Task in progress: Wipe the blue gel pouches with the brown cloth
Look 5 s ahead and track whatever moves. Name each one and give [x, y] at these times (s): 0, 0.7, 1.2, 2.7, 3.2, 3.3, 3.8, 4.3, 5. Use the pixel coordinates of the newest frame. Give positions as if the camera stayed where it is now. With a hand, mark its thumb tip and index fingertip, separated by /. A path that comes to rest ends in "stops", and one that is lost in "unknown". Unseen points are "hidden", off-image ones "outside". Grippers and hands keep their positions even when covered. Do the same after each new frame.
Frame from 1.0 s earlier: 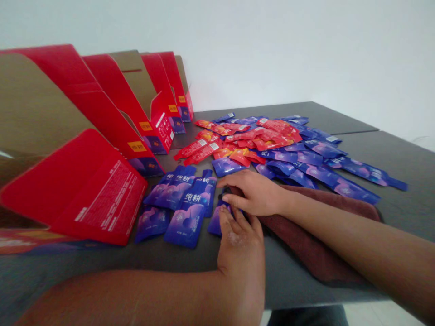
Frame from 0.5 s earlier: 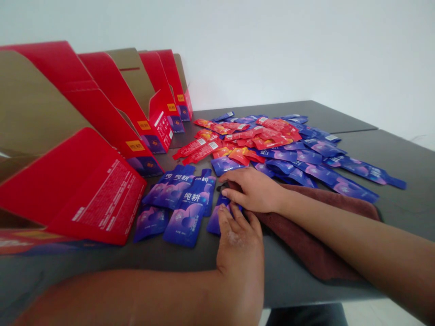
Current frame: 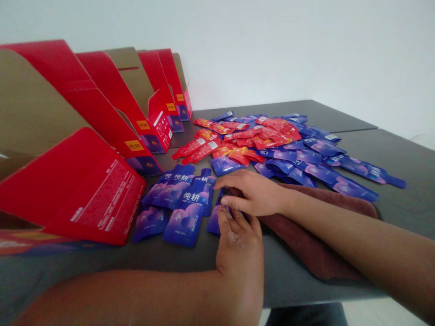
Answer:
right hand: [222, 202]/[214, 192] [223, 190]/[219, 181] [224, 201]/[215, 191] [223, 203]/[214, 194] [223, 190]/[219, 181] [224, 189]/[220, 181] [222, 204]/[214, 194] [223, 189]/[219, 181] [222, 205]/[214, 194]

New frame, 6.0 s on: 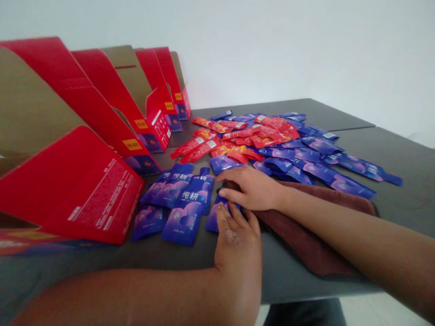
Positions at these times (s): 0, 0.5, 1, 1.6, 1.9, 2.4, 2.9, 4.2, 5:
right hand: [221, 192]/[216, 183] [221, 196]/[214, 188] [222, 184]/[222, 176] [220, 202]/[212, 193] [221, 192]/[215, 183] [222, 188]/[219, 177] [221, 201]/[213, 191] [220, 196]/[213, 186] [221, 198]/[213, 188]

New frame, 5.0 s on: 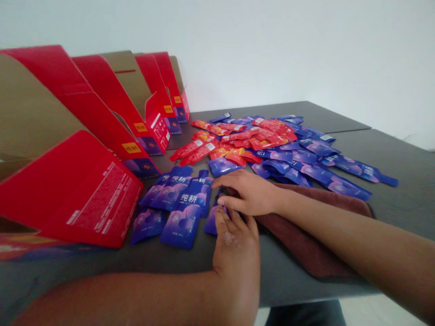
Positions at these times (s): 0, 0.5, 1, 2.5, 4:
right hand: [220, 201]/[212, 191] [220, 191]/[216, 182] [220, 191]/[216, 178] [220, 202]/[211, 190] [218, 199]/[213, 187]

